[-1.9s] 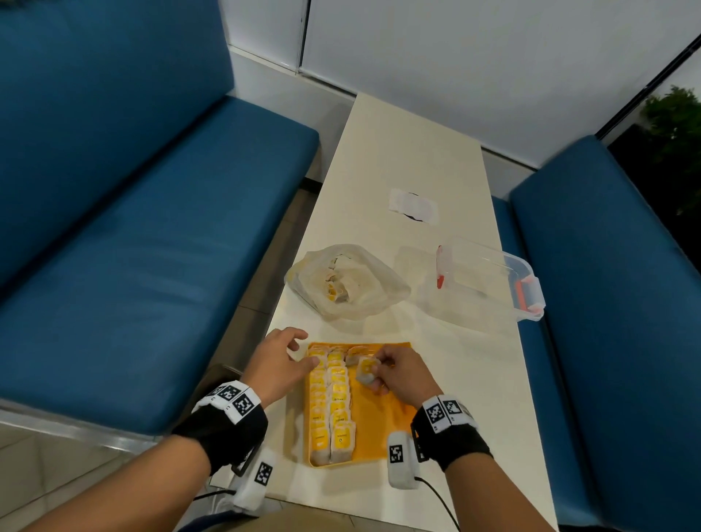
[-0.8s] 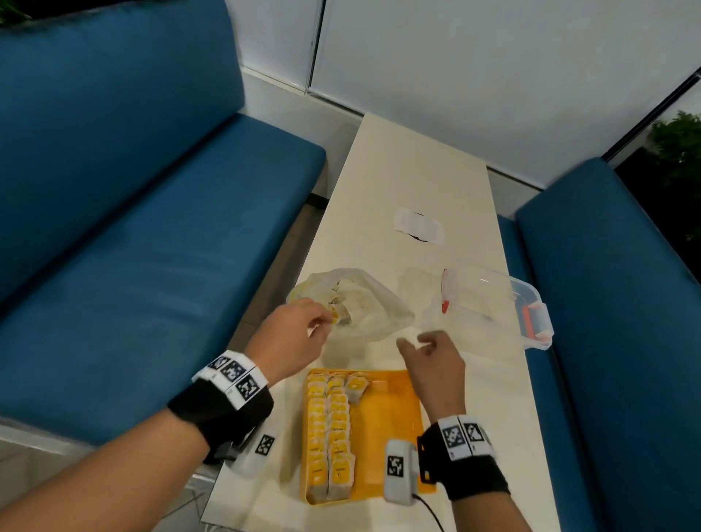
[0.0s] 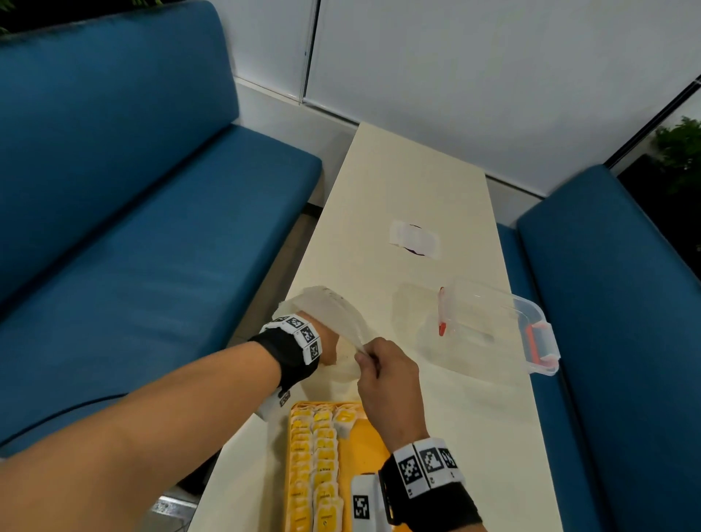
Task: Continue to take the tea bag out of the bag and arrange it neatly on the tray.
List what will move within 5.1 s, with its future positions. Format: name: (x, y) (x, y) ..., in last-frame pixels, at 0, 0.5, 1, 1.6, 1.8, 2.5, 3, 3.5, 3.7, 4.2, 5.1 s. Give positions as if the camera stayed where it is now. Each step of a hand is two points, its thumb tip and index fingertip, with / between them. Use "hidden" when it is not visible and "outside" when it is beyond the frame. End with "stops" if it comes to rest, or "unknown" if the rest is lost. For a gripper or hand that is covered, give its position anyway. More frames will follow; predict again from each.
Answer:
translucent plastic bag: (333, 320) (332, 322) (330, 319) (329, 321) (329, 320) (345, 320) (351, 329) (341, 335) stops
bunch of tea bags: hidden hidden hidden hidden hidden (361, 335) (328, 348) (319, 412) (314, 414) (309, 410) (294, 411)
tea bag with yellow tag: hidden hidden hidden hidden hidden hidden hidden hidden (328, 447) (334, 455) (349, 437)
left hand: (336, 363)/(324, 345) (333, 341)/(332, 334) (326, 340)/(330, 328) (335, 341)/(332, 338) (339, 334)/(339, 325) (351, 336)/(371, 332) (325, 323)/(329, 319) (325, 396)/(327, 391) (320, 395)/(323, 391) (314, 395)/(316, 389) (301, 394)/(302, 391)
right hand: (363, 354)/(363, 365) (364, 356)/(363, 366) (369, 348)/(369, 358) (373, 344)/(373, 355) (374, 346)/(374, 356) (404, 340)/(402, 348) (398, 345)/(406, 343) (332, 437)/(336, 416) (327, 448)/(328, 425) (332, 450)/(344, 451) (362, 440)/(358, 437)

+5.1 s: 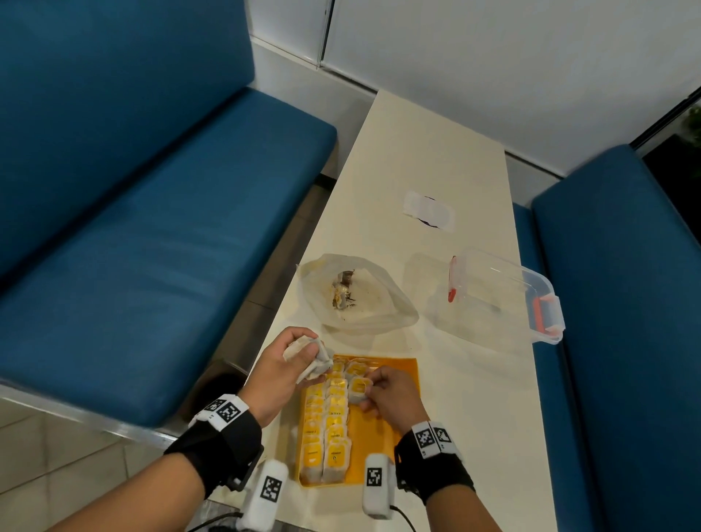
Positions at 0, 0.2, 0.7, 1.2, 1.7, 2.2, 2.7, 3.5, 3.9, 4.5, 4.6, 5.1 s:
bunch of tea bags: (310, 358) (310, 355) (313, 354) (319, 359) (320, 351) (318, 351) (312, 358) (308, 356) (303, 354) (296, 362) stops
tea bag with yellow tag: (358, 387) (358, 382) (354, 371) hidden hidden hidden hidden hidden hidden (357, 373) stops
tea bag with yellow tag: hidden hidden hidden hidden hidden (330, 350) (347, 349) (346, 364) (359, 368) (360, 390) (359, 388) (354, 384)
left hand: (317, 343)/(318, 341) (317, 342)/(319, 338) (319, 341)/(320, 338) (318, 331)/(333, 336) (301, 310)/(343, 332) (313, 311)/(345, 329) (336, 340)/(323, 346) (340, 365)/(334, 363) (331, 361)/(329, 350) (314, 371)/(312, 348) stops
right hand: (370, 391)/(367, 388) (369, 385)/(365, 381) (363, 375)/(360, 373) (335, 361)/(333, 357) (311, 360)/(314, 346) (337, 346)/(330, 341) (357, 345)/(348, 343) (356, 356)/(349, 354) (371, 366)/(367, 367) (366, 388)/(363, 387) (365, 387)/(363, 386) (355, 381)/(359, 376)

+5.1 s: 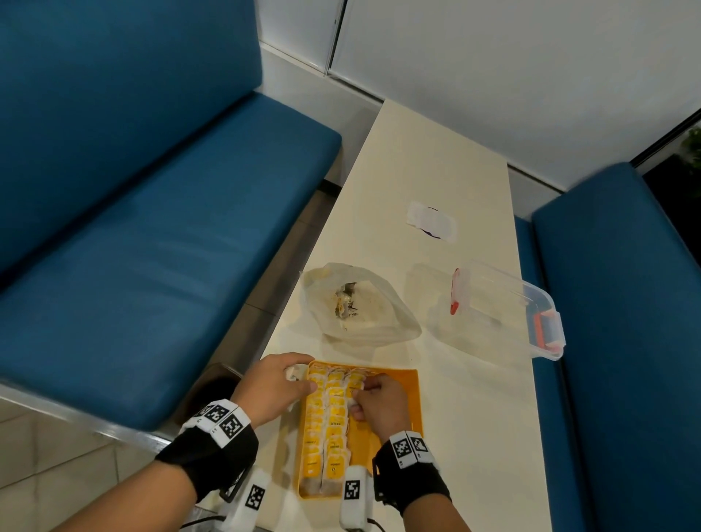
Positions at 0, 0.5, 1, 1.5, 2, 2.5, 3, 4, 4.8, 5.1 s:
bunch of tea bags: (296, 373) (303, 382) (313, 392) (319, 401) (311, 405) (314, 389) (316, 385) (320, 376) (298, 378) (299, 377)
tea bag with yellow tag: hidden hidden hidden (333, 383) (349, 371) (347, 377) (348, 382) (352, 388) (360, 418) (355, 408)
left hand: (316, 382)/(315, 358) (315, 345)/(321, 362) (311, 371)/(328, 363) (329, 357)/(341, 356) (332, 374)/(341, 366) (335, 375)/(335, 382) (340, 369)/(338, 370) (347, 388)/(346, 382) (318, 387)/(313, 345) (316, 389)/(311, 353)
right hand: (356, 392)/(360, 386) (346, 379)/(345, 369) (340, 390)/(335, 377) (336, 379)/(335, 370) (358, 370)/(358, 372) (357, 376)/(345, 378) (345, 385)/(340, 374) (355, 390)/(356, 387) (365, 416)/(366, 415) (359, 405)/(360, 403)

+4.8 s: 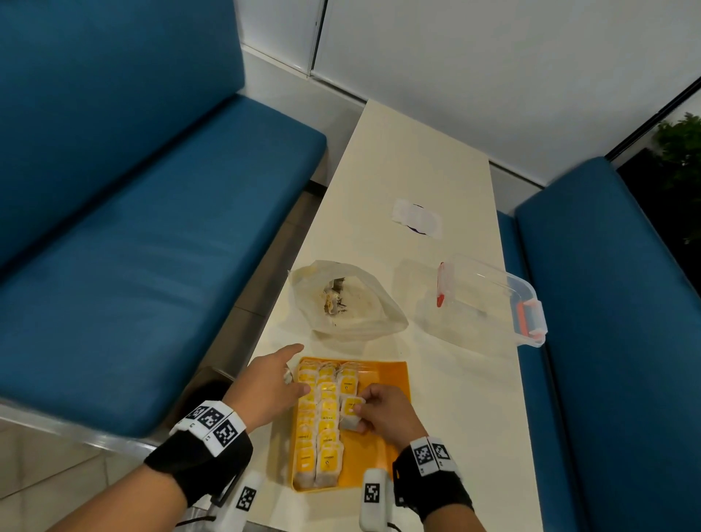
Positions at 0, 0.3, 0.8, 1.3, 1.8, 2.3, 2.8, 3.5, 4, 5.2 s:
bunch of tea bags: (289, 374) (290, 373) (285, 373) (304, 379) (305, 379) (303, 368) (294, 348) (292, 357) (298, 365) (300, 377)
tea bag with yellow tag: (352, 411) (347, 402) (348, 397) hidden hidden hidden hidden (349, 392) stops
tea bag with yellow tag: hidden hidden hidden hidden (308, 387) (312, 385) (328, 386) (352, 403) (347, 412) (343, 411)
left hand: (309, 382)/(303, 341) (307, 384)/(301, 349) (309, 379)/(298, 344) (309, 347)/(320, 355) (305, 355)/(320, 355) (317, 349)/(317, 341) (313, 342)/(305, 325) (309, 356)/(304, 338) (317, 368)/(312, 346) (310, 367)/(321, 352)
right hand: (357, 409)/(358, 407) (351, 399)/(351, 396) (352, 398)/(356, 391) (323, 379)/(322, 365) (318, 384)/(326, 382) (307, 390)/(329, 374) (326, 388)/(327, 380) (363, 402)/(364, 401) (356, 410)/(355, 407) (327, 381)/(326, 371)

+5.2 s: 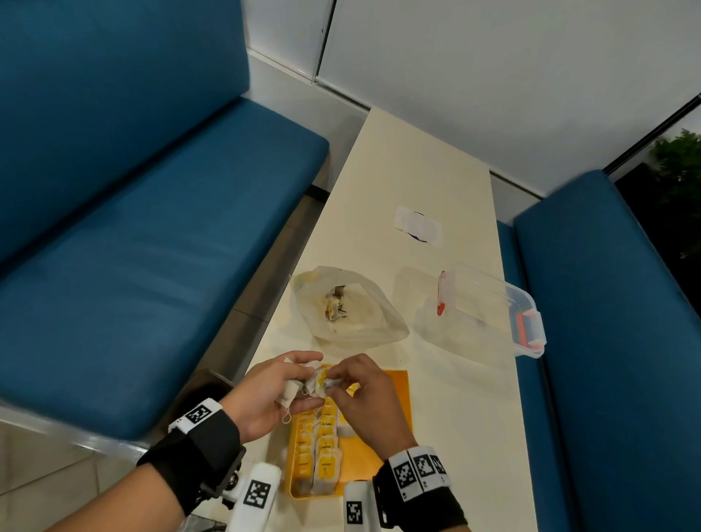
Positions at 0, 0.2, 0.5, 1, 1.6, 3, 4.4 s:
bunch of tea bags: (300, 384) (297, 386) (294, 372) (304, 367) (306, 370) (306, 378) (313, 378)
tea bag with yellow tag: (322, 382) (324, 379) (320, 375) (327, 386) (337, 387) (355, 428) (347, 426)
left hand: (311, 374)/(322, 358) (314, 376)/(320, 365) (319, 375)/(316, 358) (329, 390)/(323, 364) (322, 387)/(328, 339) (316, 397)/(322, 355) (329, 388)/(333, 377)
right hand: (328, 388)/(327, 379) (327, 385)/(335, 379) (327, 398)/(332, 396) (326, 390)/(333, 368) (345, 388)/(339, 382) (363, 427)/(361, 423) (347, 390)/(348, 384)

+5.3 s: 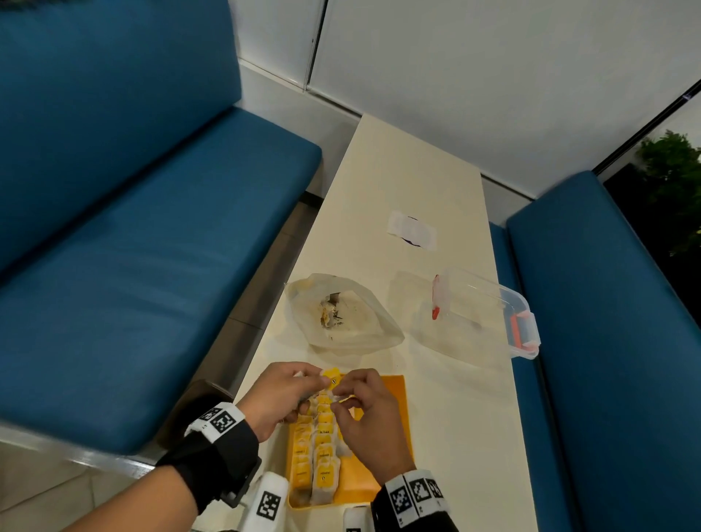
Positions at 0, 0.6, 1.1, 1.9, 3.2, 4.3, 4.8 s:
bunch of tea bags: (301, 376) (315, 384) (289, 383) (287, 387) (310, 399) (306, 396) (306, 374)
tea bag with yellow tag: (332, 381) (347, 386) (352, 449) (344, 447) stops
left hand: (328, 378)/(325, 381) (339, 391)/(338, 390) (308, 390)/(305, 358) (304, 400)/(303, 368) (307, 381)/(328, 373) (313, 364)/(323, 367) (301, 361)/(310, 362)
right hand: (333, 404)/(332, 394) (354, 384)/(355, 383) (356, 441)/(359, 439) (349, 442)/(351, 438) (324, 388)/(329, 398) (309, 415)/(298, 396) (332, 385)/(337, 384)

